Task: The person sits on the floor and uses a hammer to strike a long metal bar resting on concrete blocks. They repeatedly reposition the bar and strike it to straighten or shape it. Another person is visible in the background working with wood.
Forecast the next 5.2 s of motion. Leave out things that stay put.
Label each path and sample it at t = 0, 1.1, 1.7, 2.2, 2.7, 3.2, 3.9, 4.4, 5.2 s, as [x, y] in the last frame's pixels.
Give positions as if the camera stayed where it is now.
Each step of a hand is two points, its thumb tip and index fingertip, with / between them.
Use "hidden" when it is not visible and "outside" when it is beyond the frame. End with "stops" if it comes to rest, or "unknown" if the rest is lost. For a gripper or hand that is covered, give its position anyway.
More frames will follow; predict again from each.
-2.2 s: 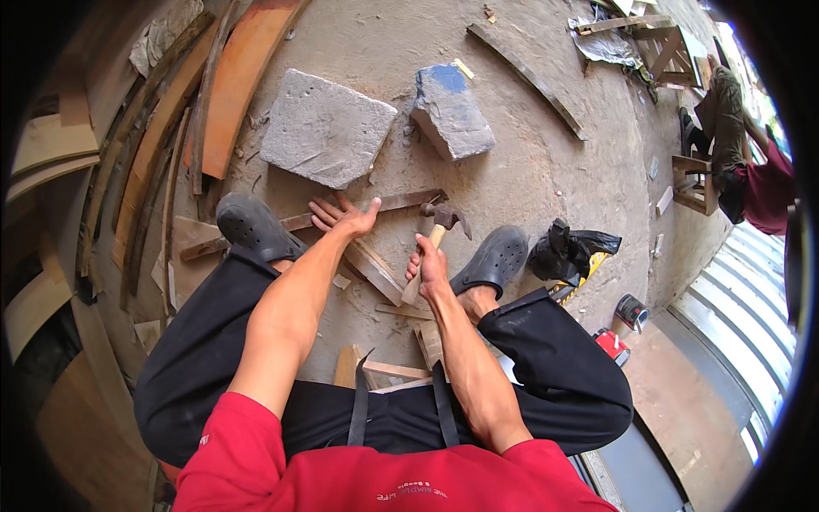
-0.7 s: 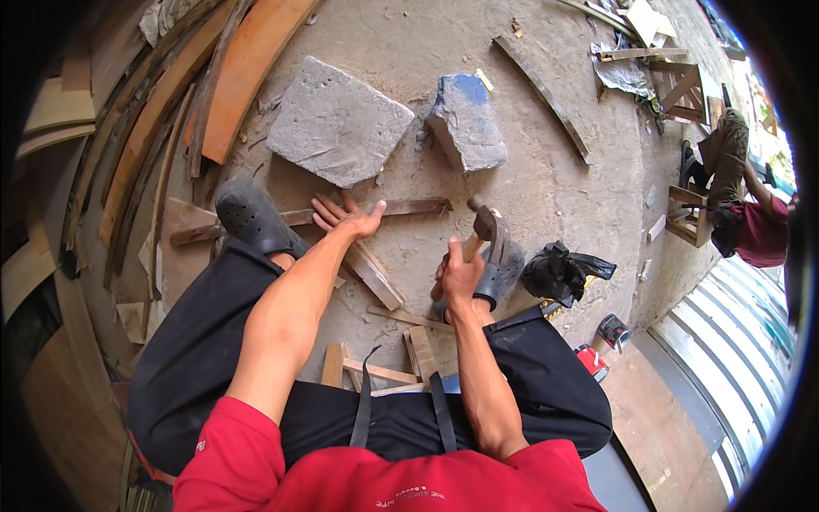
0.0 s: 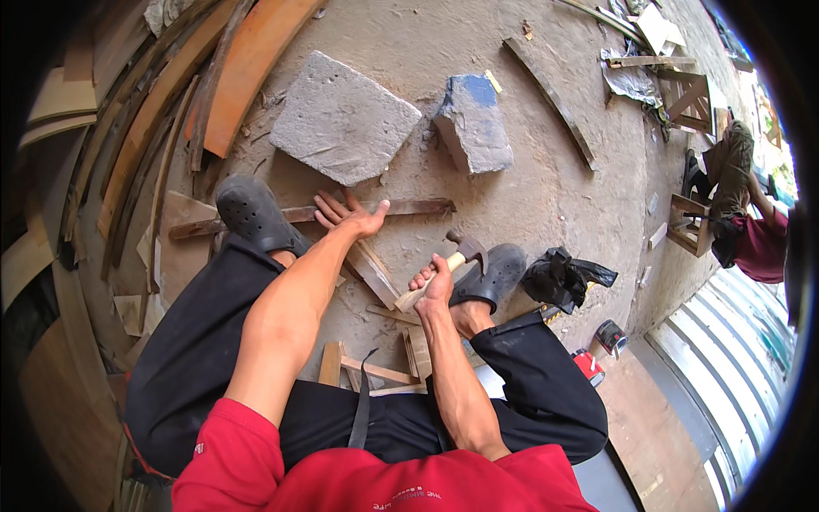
claw hammer with wooden handle: [448, 266] [455, 246] [475, 240] [470, 249] [469, 252] [449, 261] [444, 244] [456, 245] [448, 249]
right hand: [436, 252]/[432, 265] [443, 239]/[440, 253] [458, 233]/[454, 249] [453, 243]/[449, 257] [455, 241]/[454, 254] [436, 247]/[435, 260] [432, 243]/[430, 256] [438, 242]/[437, 255] [434, 250]/[435, 262]

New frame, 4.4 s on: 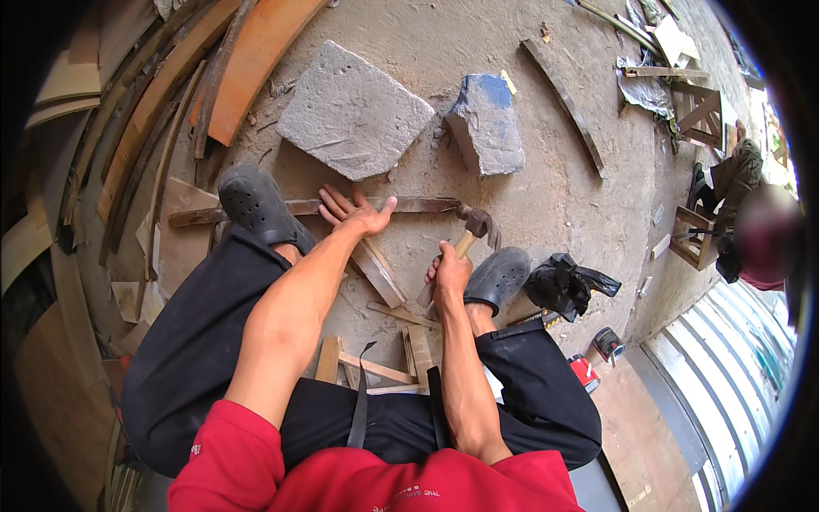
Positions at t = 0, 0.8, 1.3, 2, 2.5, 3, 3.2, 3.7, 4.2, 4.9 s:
right hand: [443, 242]/[442, 255] [439, 249]/[439, 262] [441, 244]/[443, 256] [456, 231]/[455, 248] [445, 239]/[451, 253] [451, 240]/[448, 256] [447, 243]/[446, 259] [457, 243]/[456, 256] [441, 250]/[442, 260] [437, 238]/[440, 252]

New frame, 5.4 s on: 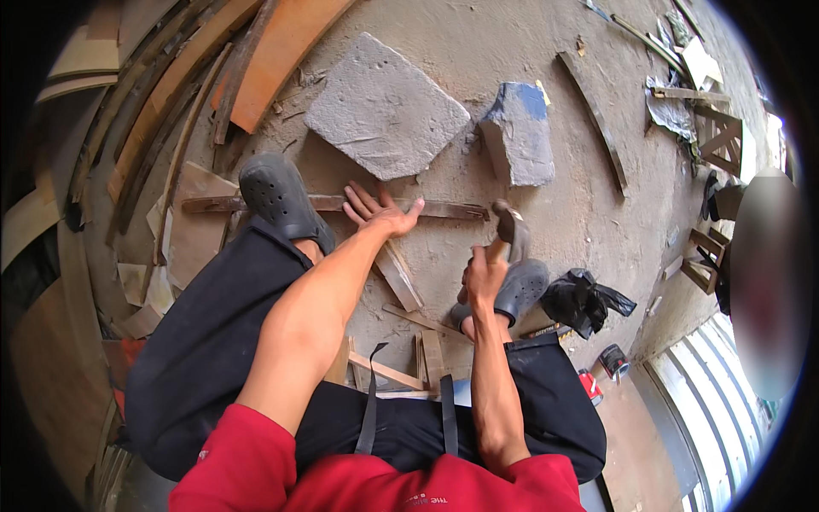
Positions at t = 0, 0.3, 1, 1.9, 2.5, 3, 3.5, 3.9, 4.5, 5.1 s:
long dark narrow bar: [335, 204] [337, 203] hidden [335, 203] [335, 200] [342, 201] [339, 201] [339, 201] [341, 201] [351, 197]

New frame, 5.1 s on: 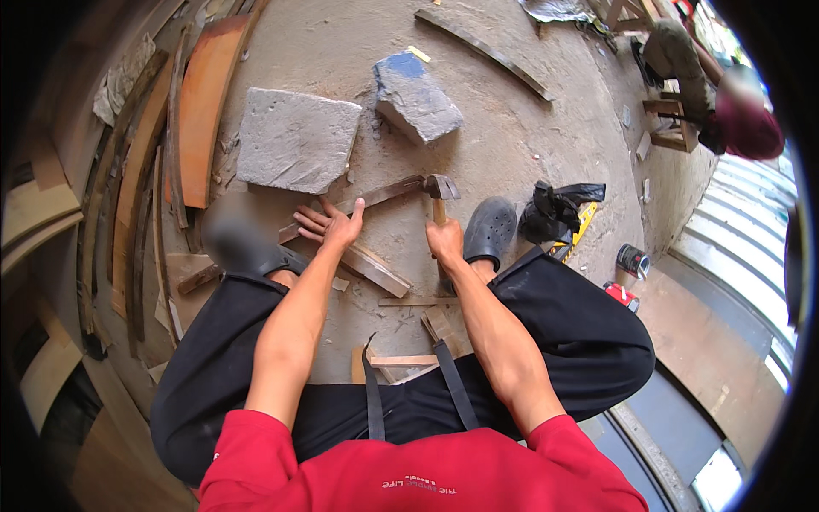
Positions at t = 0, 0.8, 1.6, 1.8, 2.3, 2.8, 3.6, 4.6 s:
claw hammer with wooden handle: [440, 214] [430, 245] [455, 375] [468, 402] [380, 398] [266, 381] [415, 259] [403, 239]
long dark narrow bar: [307, 227] [294, 212] [294, 212] [294, 212] [294, 212] [294, 212] [294, 212] [136, 293]
left hand: [362, 201]/[316, 199] [395, 223]/[376, 203] [391, 452]/[452, 320] [431, 499]/[397, 379] [323, 467]/[302, 400] [210, 389]/[210, 367] [267, 225]/[278, 233] [123, 286]/[155, 259]
right hand: [431, 223]/[433, 230] [422, 260]/[420, 267] [413, 327]/[413, 321] [424, 345]/[414, 334] [355, 358]/[361, 351] [280, 385]/[278, 365] [416, 272]/[424, 275] [382, 239]/[394, 252]

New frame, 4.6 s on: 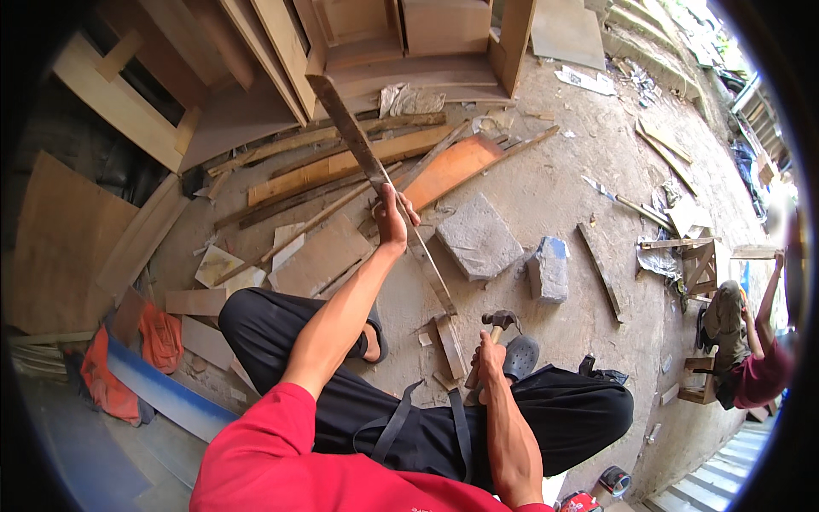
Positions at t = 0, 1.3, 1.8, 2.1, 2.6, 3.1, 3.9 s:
claw hammer with wooden handle: [493, 340] [562, 356] [535, 343] [529, 342] [528, 333] [550, 282] [540, 287]
long dark narrow bar: [389, 196] [463, 251] [463, 251] [461, 256] [462, 249] stops
left hand: [384, 185]/[403, 202] [477, 264]/[494, 251] [476, 267]/[490, 255] [478, 270]/[490, 255] [486, 263]/[493, 252] [490, 265]/[499, 251] [491, 269]/[499, 252]
right hand: [482, 331]/[481, 345] [562, 342]/[549, 356] [527, 333]/[522, 347] [521, 332]/[515, 348] [521, 325]/[514, 341] [541, 273]/[539, 288] [532, 281]/[533, 292]

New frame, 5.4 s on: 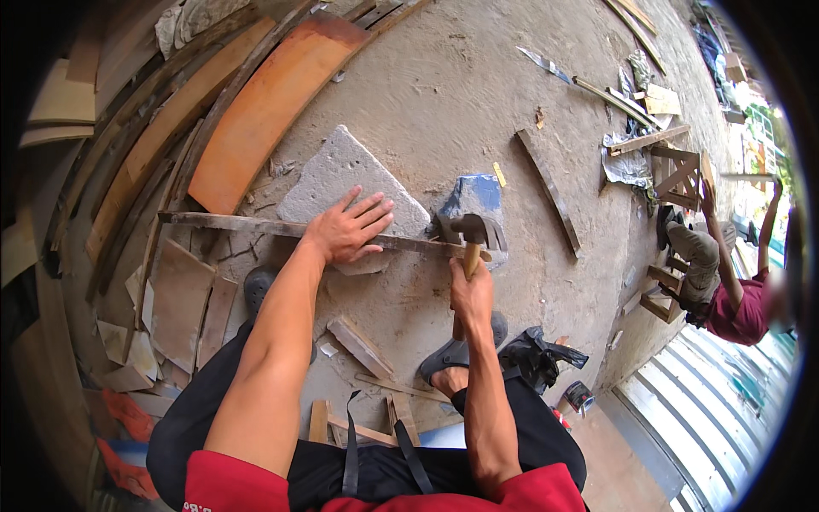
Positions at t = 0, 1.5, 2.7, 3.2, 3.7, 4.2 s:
claw hammer with wooden handle: [470, 261] [473, 309] [490, 319] [494, 291] [495, 271] [514, 274]
right hand: [453, 261]/[457, 266] [455, 303]/[456, 316] [475, 313]/[470, 324] [478, 285]/[477, 298] [476, 270]/[478, 279] [489, 274]/[491, 273]

